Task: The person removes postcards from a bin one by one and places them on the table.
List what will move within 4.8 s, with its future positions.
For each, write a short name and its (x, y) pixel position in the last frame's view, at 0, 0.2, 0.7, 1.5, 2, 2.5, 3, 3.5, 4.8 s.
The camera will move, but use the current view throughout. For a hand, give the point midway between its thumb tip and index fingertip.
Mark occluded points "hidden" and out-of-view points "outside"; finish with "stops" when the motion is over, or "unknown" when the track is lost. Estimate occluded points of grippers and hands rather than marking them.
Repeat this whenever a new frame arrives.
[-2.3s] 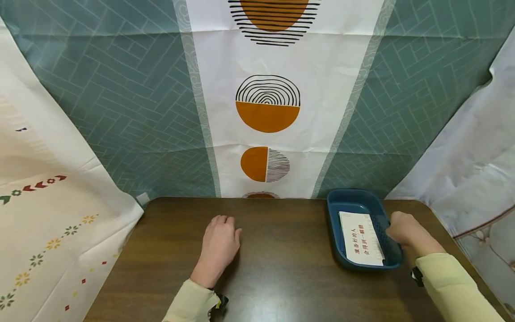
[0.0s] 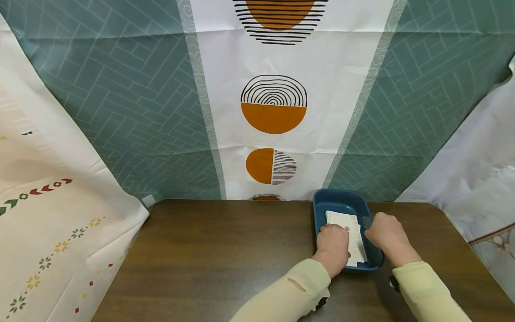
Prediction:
white postcard with two columns of red text: (345, 237) (346, 237) (350, 231) (293, 202) (297, 223) (298, 228) stops
left hand: (342, 242) (340, 232) (337, 227) (282, 201) (285, 223) (283, 228) (281, 227) (286, 214) (343, 237)

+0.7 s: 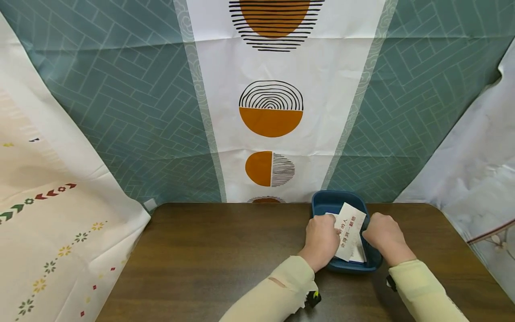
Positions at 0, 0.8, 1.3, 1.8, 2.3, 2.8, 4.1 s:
white postcard with two columns of red text: (348, 232) (291, 203) (296, 224) (297, 229) stops
white postcard with three rows of red text: (356, 252) (356, 252) (356, 252) (356, 252) (356, 252) (356, 252) (351, 235)
left hand: (336, 228) (281, 203) (284, 225) (283, 230) (281, 229) (285, 216) (342, 238)

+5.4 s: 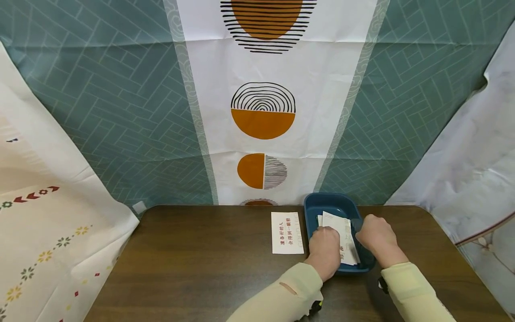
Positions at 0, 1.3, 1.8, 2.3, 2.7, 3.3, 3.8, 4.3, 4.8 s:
white postcard with three rows of red text: (340, 237) (303, 201) (267, 198) (260, 211) (268, 222) (273, 230) stops
left hand: (329, 243) (293, 211) (257, 210) (249, 223) (256, 233) (260, 241) stops

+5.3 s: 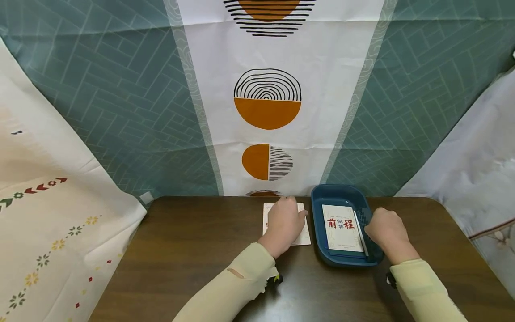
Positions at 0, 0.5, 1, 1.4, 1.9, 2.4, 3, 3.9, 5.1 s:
white postcard with large red characters: (342, 228) (342, 228) (343, 227) (343, 226) (343, 227) (343, 226) (347, 224) (315, 182) (266, 206)
left hand: (298, 211) (332, 221) (343, 238) (342, 235) (341, 238) (339, 235) (337, 232) (299, 190) (250, 216)

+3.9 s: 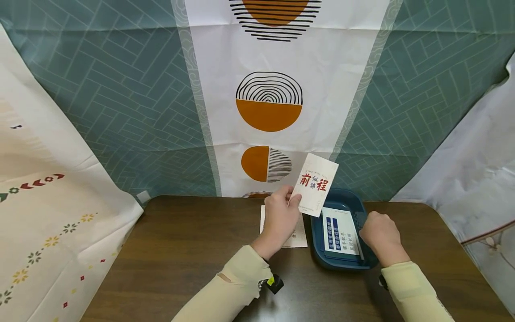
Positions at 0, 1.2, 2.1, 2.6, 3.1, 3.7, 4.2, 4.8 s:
white postcard with large red characters: (314, 184) (264, 207) (265, 220) (266, 223) stops
left hand: (298, 192) (248, 217) (252, 230) (255, 232) (252, 234) (251, 235) (292, 207) (336, 227)

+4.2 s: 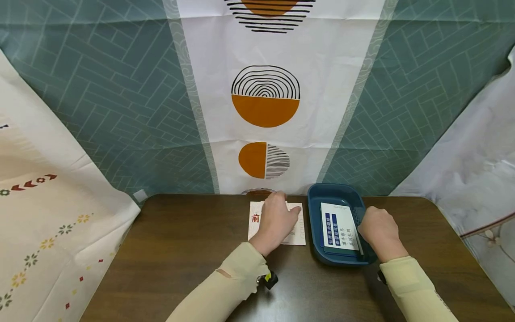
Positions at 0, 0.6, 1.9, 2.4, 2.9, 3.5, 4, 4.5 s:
white postcard with blue stripes: (339, 226) (339, 226) (339, 225) (342, 226) (348, 221) (346, 220) (320, 197) (271, 181)
left hand: (291, 204) (335, 223) (336, 243) (335, 237) (343, 230) (335, 226) (305, 206) (256, 194)

